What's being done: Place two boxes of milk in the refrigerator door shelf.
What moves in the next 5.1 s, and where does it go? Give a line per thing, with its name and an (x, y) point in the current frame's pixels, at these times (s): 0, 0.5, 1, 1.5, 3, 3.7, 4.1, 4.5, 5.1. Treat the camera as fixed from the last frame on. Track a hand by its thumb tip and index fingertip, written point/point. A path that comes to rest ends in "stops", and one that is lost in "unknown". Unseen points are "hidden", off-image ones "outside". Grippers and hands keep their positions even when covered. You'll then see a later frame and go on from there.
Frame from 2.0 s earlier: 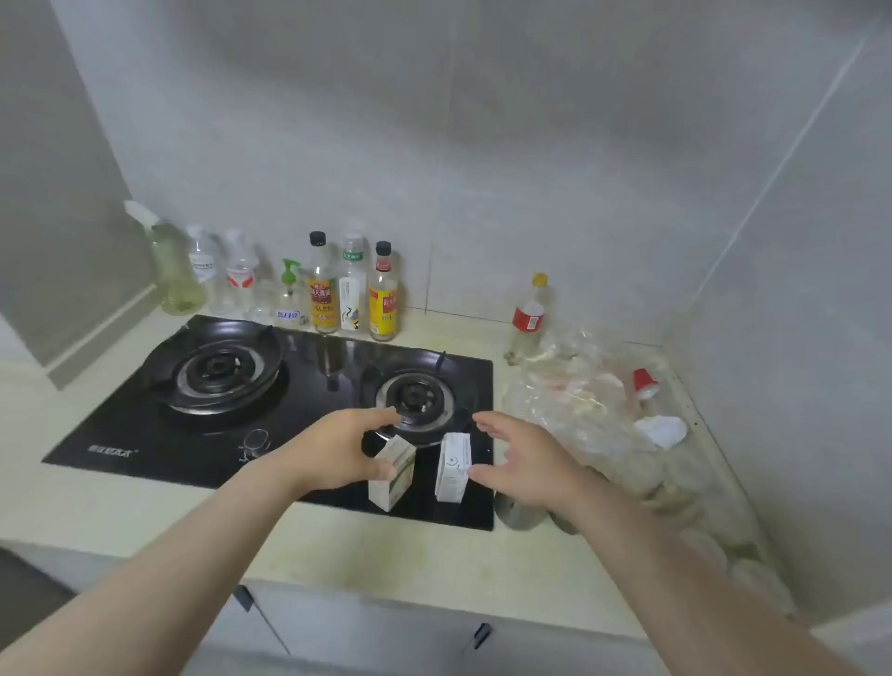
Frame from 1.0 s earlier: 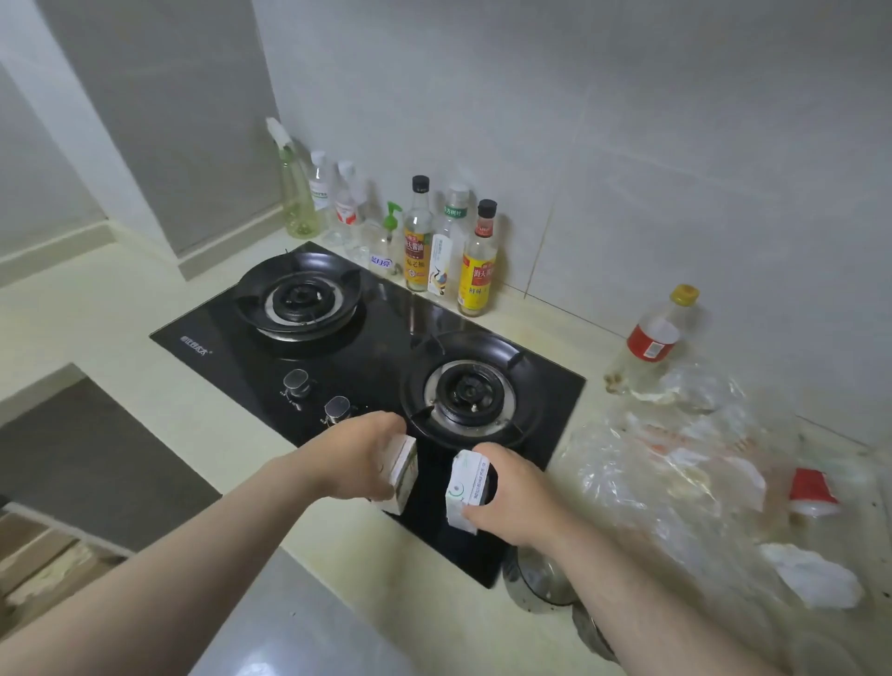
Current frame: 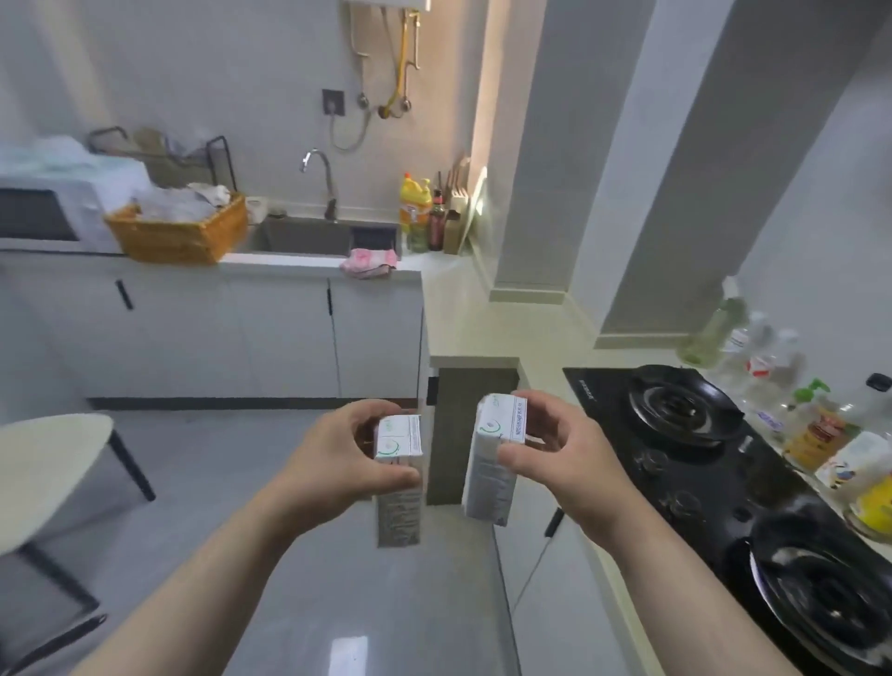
small white milk carton: (399, 481) outside outside hidden hidden hidden hidden hidden hidden
small white milk carton: (493, 459) (88, 475) outside hidden hidden hidden hidden hidden outside
left hand: (415, 485)/(407, 421) outside outside unknown
right hand: (499, 456)/(504, 398) (45, 477)/(52, 405) outside unknown

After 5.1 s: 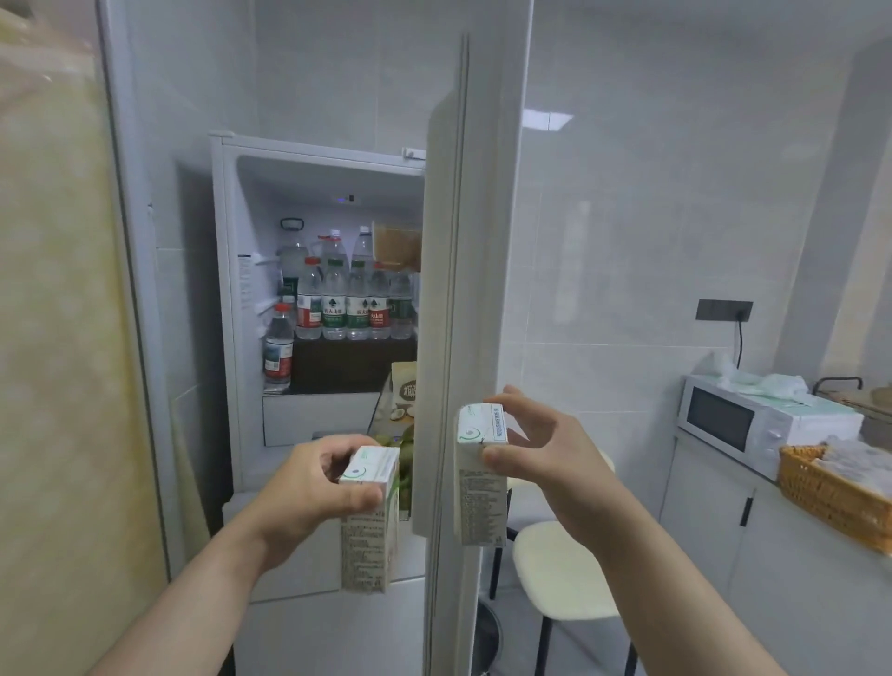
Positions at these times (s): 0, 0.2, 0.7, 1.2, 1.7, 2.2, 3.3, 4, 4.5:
small white milk carton: (369, 520) (379, 497) (400, 474) (400, 437) (401, 358) (419, 350) (447, 388) (449, 402) (450, 409)
small white milk carton: (481, 474) (491, 475) (540, 472) (554, 468) (435, 382) (432, 355) (460, 375) (450, 396) (454, 407)
white upper refrigerator door: (471, 342) (491, 341) (507, 336) (525, 336) (539, 320) stops
left hand: (388, 493)/(397, 468) (396, 469)/(397, 439) (422, 447)/(418, 422) (419, 416)/(416, 398) (387, 348)/(405, 323) (400, 337)/(421, 318) (434, 375)/(454, 357) (431, 387)/(453, 376) (429, 393)/(455, 384)
right hand: (479, 459)/(471, 403) (486, 464)/(482, 406) (533, 444)/(541, 409) (547, 445)/(552, 409) (443, 369)/(443, 348) (444, 351)/(439, 325) (459, 372)/(478, 356) (445, 390)/(470, 383) (450, 407)/(468, 395)

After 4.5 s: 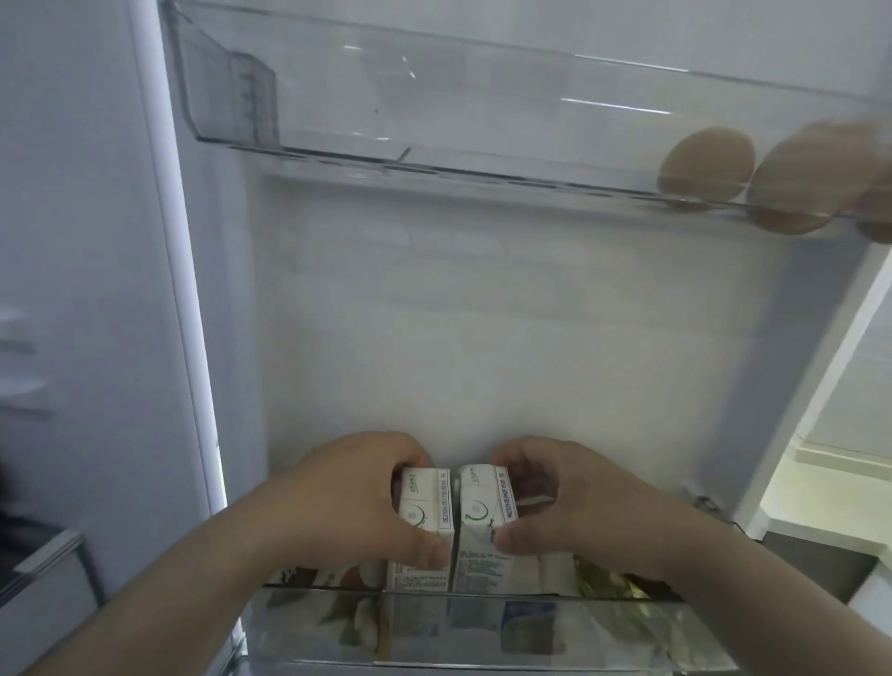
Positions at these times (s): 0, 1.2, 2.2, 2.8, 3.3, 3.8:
small white milk carton: (422, 541) (430, 546) (416, 522) (416, 522) (416, 522) hidden
small white milk carton: (484, 538) (495, 549) (622, 537) stops
white upper refrigerator door: (516, 293) (516, 293) (516, 293) (520, 309) (538, 301) (643, 348)
left hand: (451, 565)/(437, 488) (458, 558)/(458, 459) (815, 522)/(819, 417) (782, 458)/(730, 344) unknown
right hand: (500, 548)/(489, 491) (514, 544)/(496, 459) (860, 428)/(859, 394) (764, 332)/(764, 294) (768, 336)/(722, 319) (877, 435)/(874, 380)

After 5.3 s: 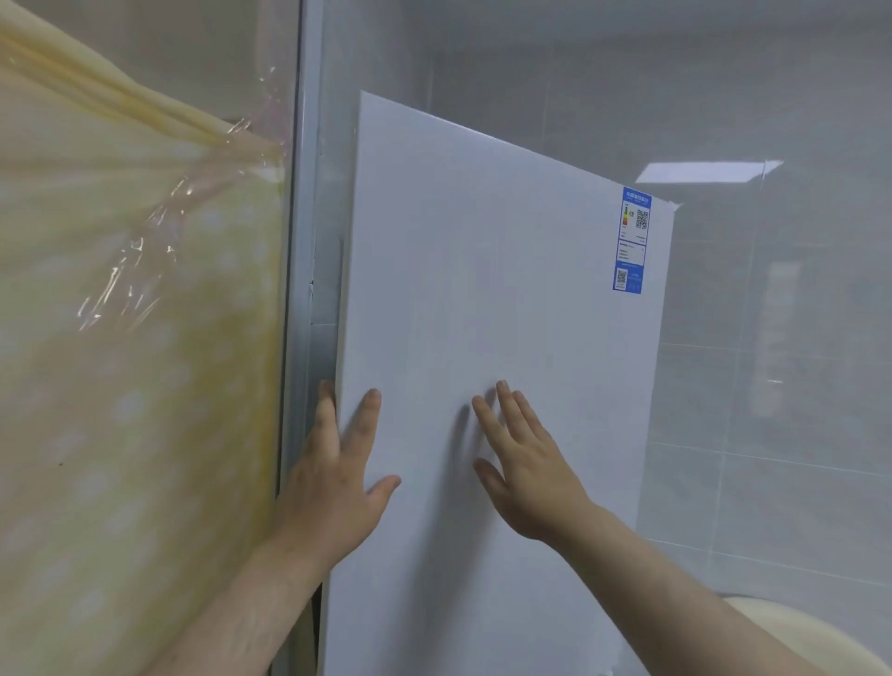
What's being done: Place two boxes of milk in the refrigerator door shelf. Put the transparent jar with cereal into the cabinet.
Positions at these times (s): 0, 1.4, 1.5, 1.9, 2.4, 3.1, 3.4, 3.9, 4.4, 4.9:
white upper refrigerator door: (495, 418) (528, 410) (531, 406) (530, 401) (501, 404) (501, 404) (501, 404) hidden hidden hidden
left hand: (404, 466)/(367, 378) (389, 422)/(372, 372) (391, 423)/(373, 372) (391, 430)/(373, 373) (440, 471)/(449, 449) outside outside unknown
right hand: (477, 452)/(478, 391) (478, 415)/(477, 380) (478, 416)/(477, 380) (478, 426)/(476, 381) (531, 471)/(522, 445) outside unknown

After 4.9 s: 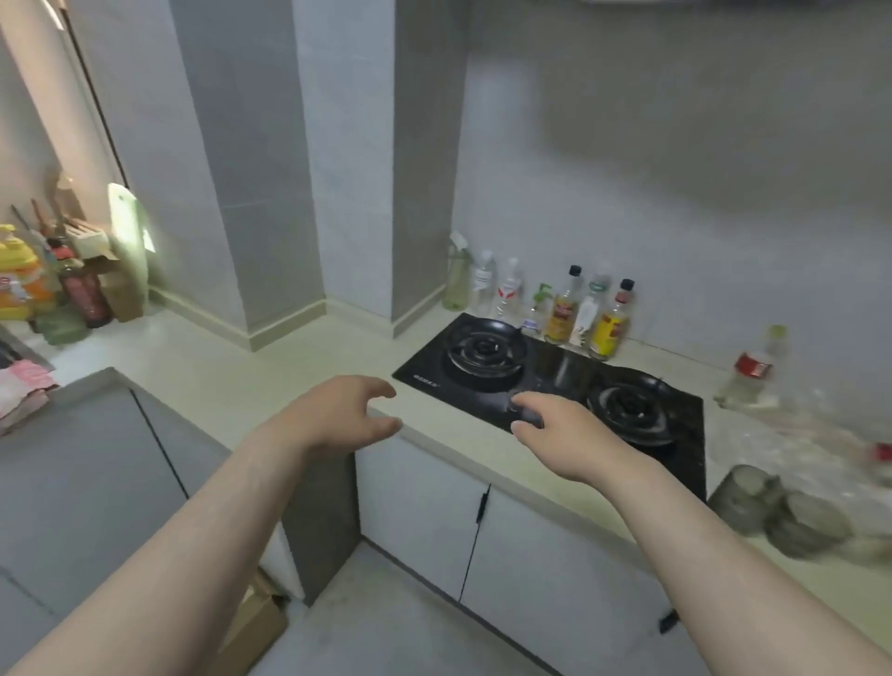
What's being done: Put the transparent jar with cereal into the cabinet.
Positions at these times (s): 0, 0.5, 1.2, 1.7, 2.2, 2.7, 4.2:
left hand: (397, 417)/(394, 386) (691, 496)/(670, 453) outside outside outside outside outside
right hand: (515, 419)/(506, 396) (842, 544)/(820, 504) outside outside outside outside outside

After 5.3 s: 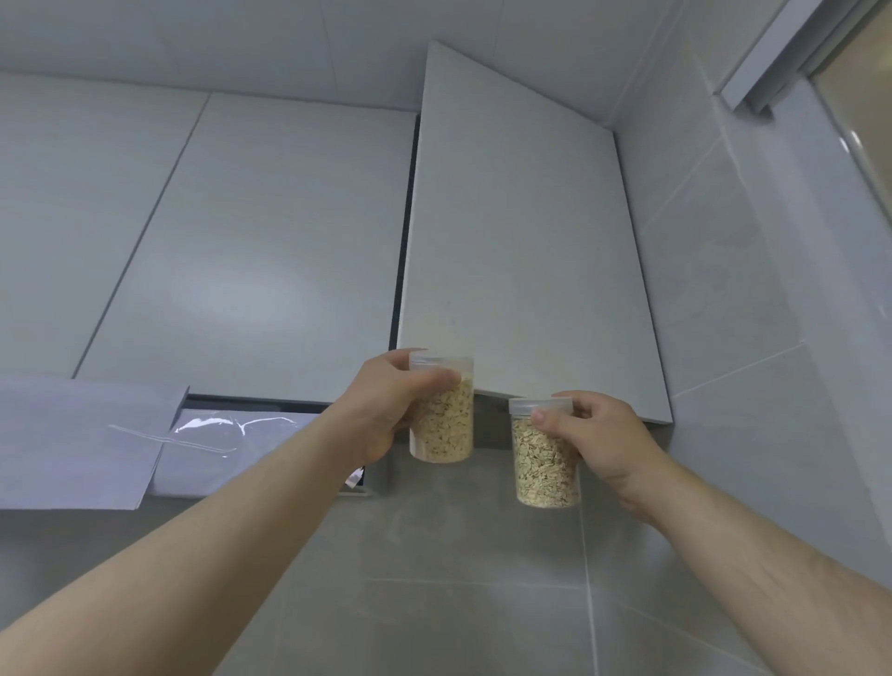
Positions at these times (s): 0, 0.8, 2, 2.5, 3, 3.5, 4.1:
transparent jar of cereal: (442, 410) (588, 326) (753, 350) (699, 393) (505, 437) (430, 382) (429, 365)
transparent jar of cereal: (545, 453) (722, 416) outside outside (672, 474) (503, 411) (482, 368)
white cabinet door: (527, 251) (579, 188) (709, 188) (712, 217) stops
left hand: (453, 379)/(450, 364) (624, 258)/(603, 260) (818, 274)/(738, 295) (750, 328)/(680, 342) (539, 396)/(506, 402) (452, 348)/(433, 339) (448, 334)/(435, 326)
right hand: (532, 417)/(533, 416) (676, 381)/(658, 330) outside outside (652, 424)/(656, 410) (499, 375)/(507, 361) (479, 333)/(481, 328)

